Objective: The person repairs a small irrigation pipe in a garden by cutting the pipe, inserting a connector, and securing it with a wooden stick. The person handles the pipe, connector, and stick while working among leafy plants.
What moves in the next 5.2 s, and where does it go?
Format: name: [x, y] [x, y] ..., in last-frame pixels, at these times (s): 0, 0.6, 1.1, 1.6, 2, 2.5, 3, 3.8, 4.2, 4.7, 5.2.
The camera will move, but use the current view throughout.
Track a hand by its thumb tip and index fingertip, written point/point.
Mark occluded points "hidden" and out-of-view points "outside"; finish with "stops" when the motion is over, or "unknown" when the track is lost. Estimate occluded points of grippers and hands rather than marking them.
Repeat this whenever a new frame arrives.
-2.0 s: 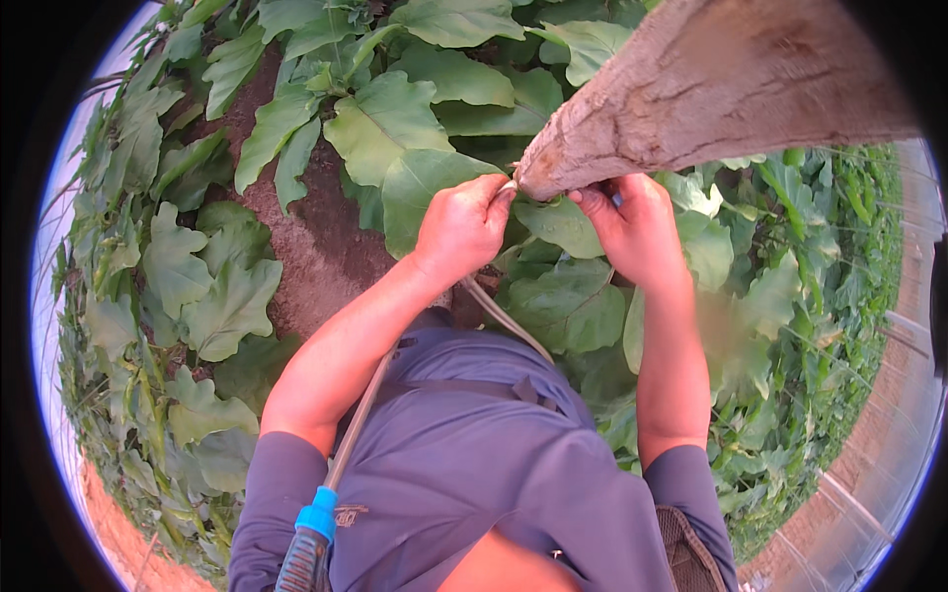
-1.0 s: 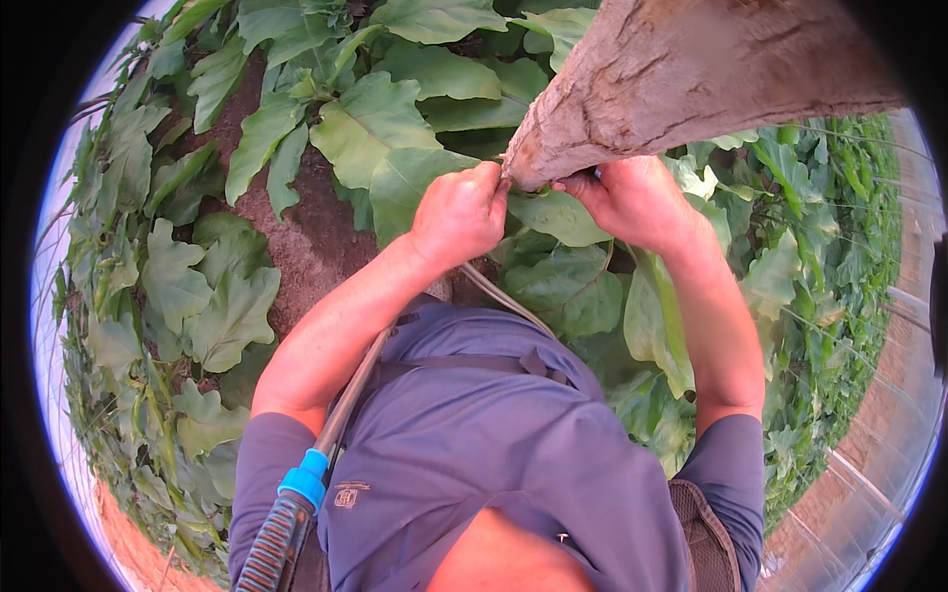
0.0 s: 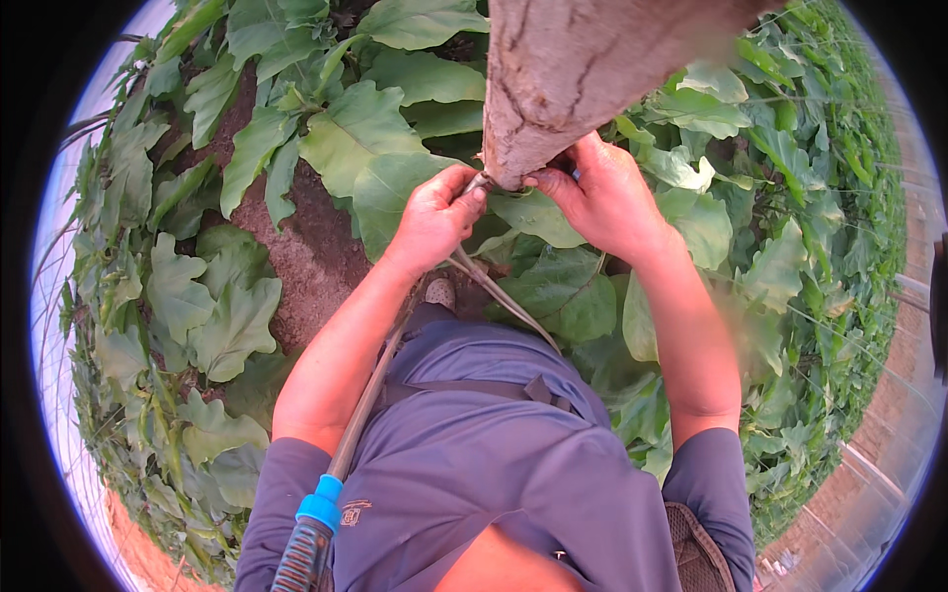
metal spray wand with blue and black handle: [360, 414] [384, 381] [384, 370] [382, 371] [426, 322] [433, 305] [522, 314] [611, 337] [654, 327] [543, 193] [602, 337]
thin translucent hose: [495, 292] [490, 300] [489, 292] [490, 287] [499, 288] [503, 287] [471, 258] [520, 315] [536, 366] [487, 355] [519, 357]
small dark hose connector: hidden hidden hidden hidden hidden hidden hidden hidden hidden [555, 285] [556, 257]
left hand: [484, 192]/[491, 182] [471, 186]/[473, 192] [467, 180]/[465, 178] [469, 179]/[465, 174] [474, 175]/[467, 171] [472, 171]/[472, 162] [486, 186]/[479, 181] [501, 261]/[505, 252] [527, 313]/[530, 300] [449, 260]/[463, 287] [522, 281]/[509, 291]
right hand: [529, 176]/[542, 127] [521, 178]/[539, 135] [520, 177]/[546, 139] [518, 177]/[544, 139] [515, 175]/[545, 137] [507, 173]/[540, 137] [550, 190]/[553, 140] [554, 340]/[547, 327] [548, 354]/[541, 344] [514, 292]/[519, 263] [541, 269]/[534, 243]

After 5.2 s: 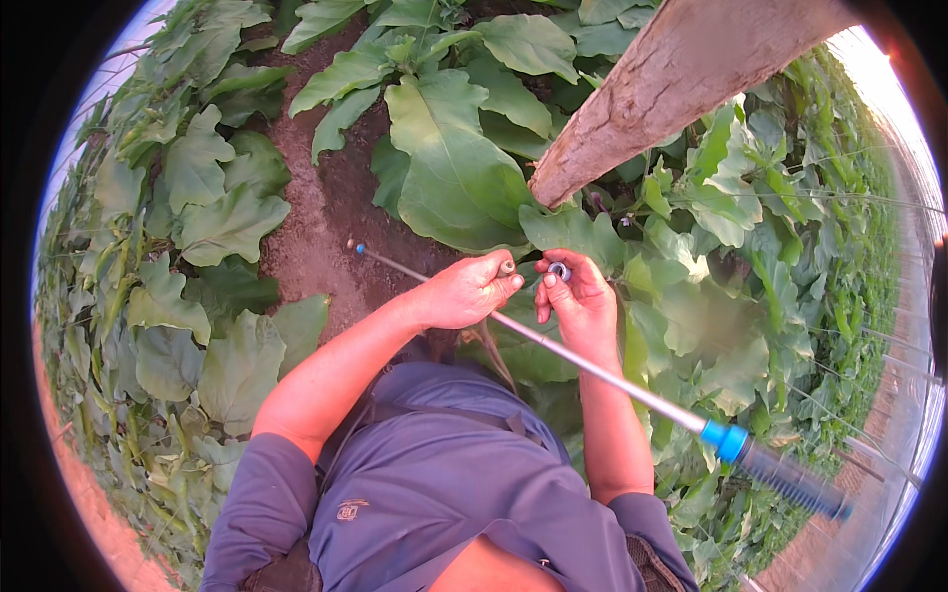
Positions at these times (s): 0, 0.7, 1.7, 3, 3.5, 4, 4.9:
metal spray wand with blue and black handle: [570, 357] [547, 399] [601, 268] [495, 218] [499, 280] [549, 336] [556, 311]
thin translucent hose: [490, 348] [523, 302] [498, 334] [544, 373] [587, 398] [578, 352] [588, 356]
small dark hose connector: [558, 272] [555, 307] [526, 273] [589, 300] hidden hidden hidden
left hand: [522, 280]/[505, 287] [518, 309]/[519, 298] [507, 257]/[502, 272] [415, 170]/[424, 200] [456, 218]/[450, 239] [553, 377]/[560, 352] [566, 336]/[582, 320]
right hand: [542, 276]/[545, 254] [529, 302]/[533, 286] [522, 268]/[519, 261] [558, 290]/[580, 262] [594, 336]/[599, 311] [548, 372]/[590, 318] [576, 355]/[583, 338]

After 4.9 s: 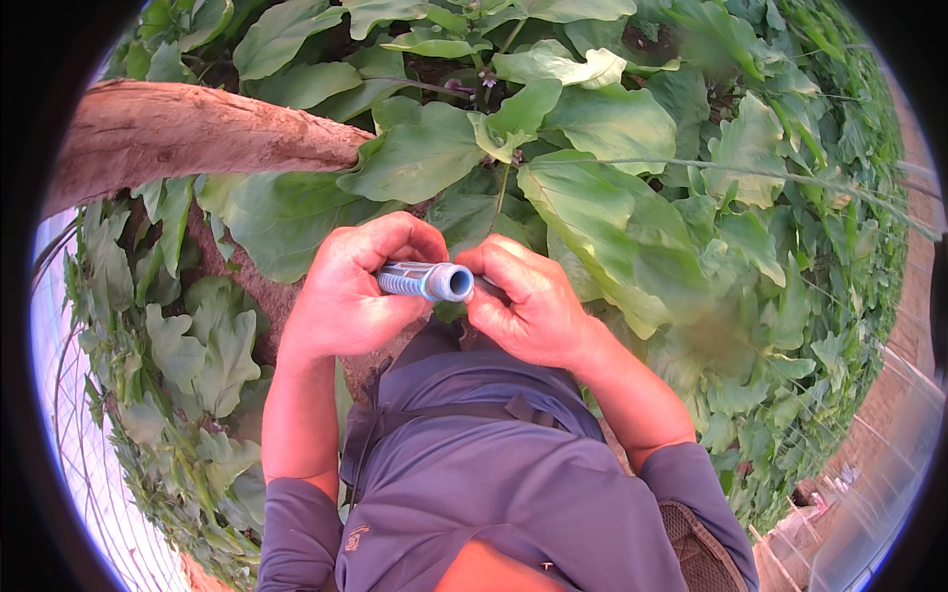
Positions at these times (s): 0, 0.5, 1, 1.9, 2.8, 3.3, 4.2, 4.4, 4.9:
metal spray wand with blue and black handle: [394, 277] [394, 294] [446, 326] [469, 353] [615, 358] [727, 432] [746, 442] [755, 447] [778, 455]
thin translucent hose: [486, 284] [498, 287] [538, 301] [550, 382] [647, 491] [657, 512] [691, 514] [699, 520] [729, 508]
left hand: [430, 290]/[435, 259] [433, 321]/[426, 292] [471, 344]/[471, 322] [484, 380]/[474, 363] [624, 371]/[597, 361] [739, 439]/[716, 425] [750, 445]/[738, 441] [758, 450]/[748, 447] [782, 458]/[772, 453]
right hand: [470, 293]/[463, 271] [492, 295]/[489, 282] [535, 308]/[525, 301] [539, 396]/[537, 379] [682, 470]/[682, 467] [680, 505]/[678, 502] [702, 511]/[699, 508] [709, 513]/[706, 510] [735, 505]/[733, 503]

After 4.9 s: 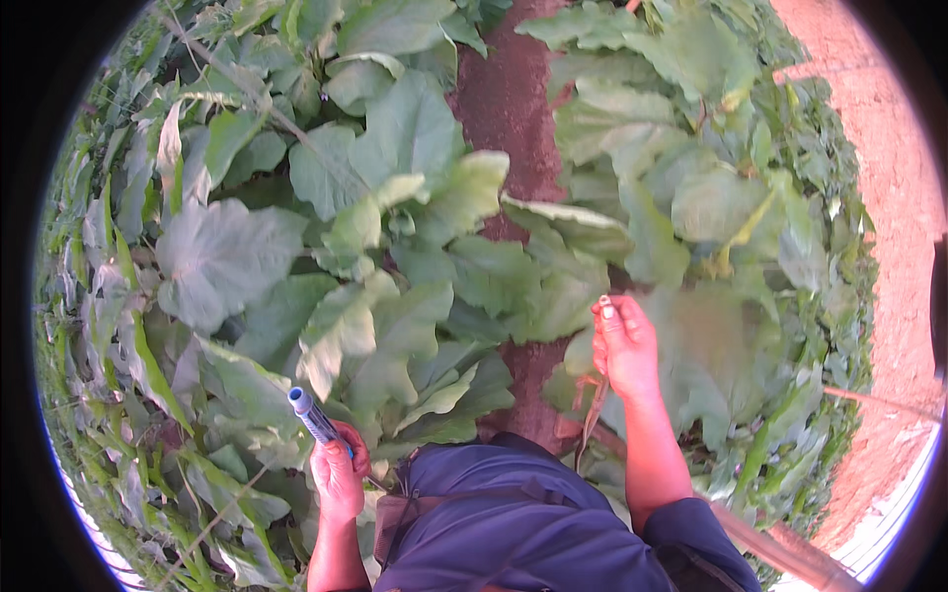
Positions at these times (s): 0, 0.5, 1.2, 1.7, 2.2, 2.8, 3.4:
metal spray wand with blue and black handle: [335, 441] [392, 246] [424, 3] outside outside outside outside
thin translucent hose: [595, 407] [604, 188] [604, 46] outside outside outside outside
left hand: [327, 444]/[351, 440] [395, 228]/[403, 256] outside/[424, 11] outside outside outside outside
right hand: [603, 307]/[596, 313] [585, 118]/[582, 126] [579, 23]/[576, 27] outside outside outside outside

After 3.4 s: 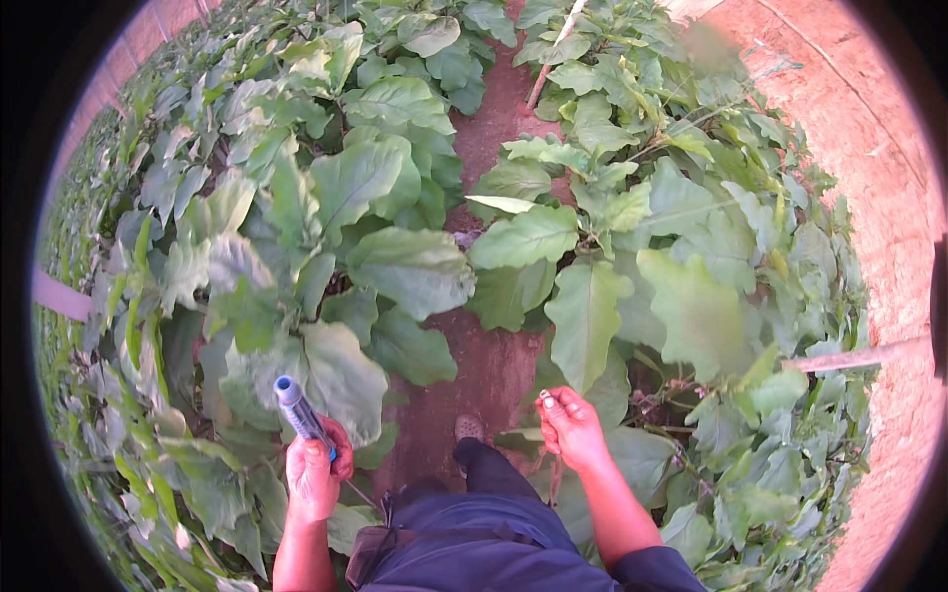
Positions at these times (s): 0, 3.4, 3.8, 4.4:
metal spray wand with blue and black handle: [329, 451] hidden outside outside
thin translucent hose: [555, 477] outside [540, 7] [530, 14]
right hand: [547, 396]/[541, 402] outside [532, 5]/[535, 7] [520, 16]/[522, 17]

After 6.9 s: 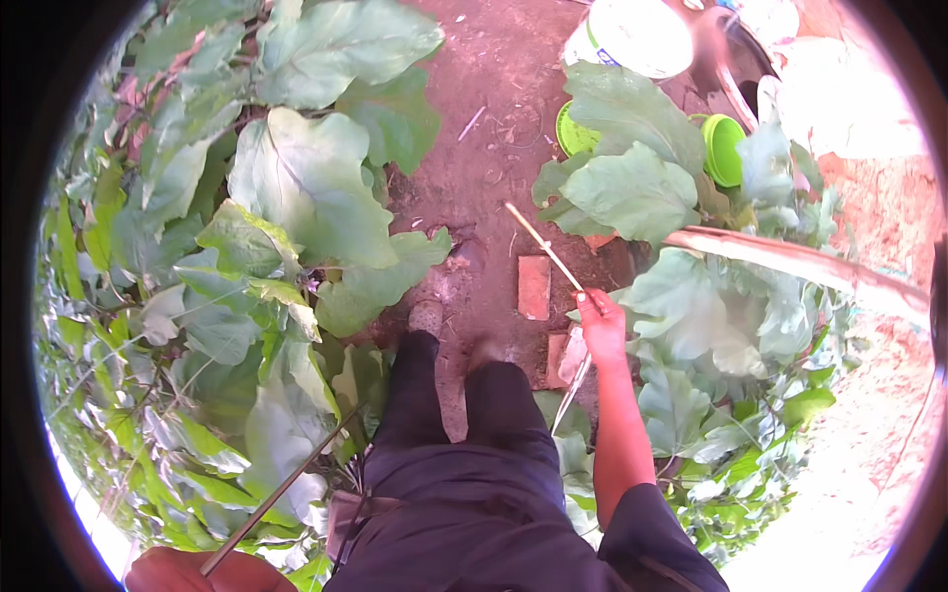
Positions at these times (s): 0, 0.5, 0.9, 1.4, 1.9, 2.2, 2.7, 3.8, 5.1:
metal spray wand with blue and black handle: [267, 503] [326, 524] [552, 543] [496, 543] [435, 564] [423, 575] [456, 584] [490, 554] [527, 557]
thin translucent hose: [573, 388] [664, 410] [668, 403] [678, 441] [670, 470] [661, 489] [652, 465] [647, 468] [662, 462]
small dark hose connector: hidden hidden hidden hidden [718, 377] [735, 388] [742, 363] hidden hidden
thin wooden stick: [547, 249] [650, 268] [743, 292] [666, 279] [654, 352] [640, 406] [667, 383] [731, 456] [715, 470]
right hand: [577, 302]/[575, 307] [700, 327]/[693, 328] [736, 320]/[726, 320] [718, 348]/[701, 346] [691, 402]/[718, 345] [702, 406]/[739, 366] [735, 365]/[739, 332] [709, 459]/[721, 437] [688, 471]/[699, 447]

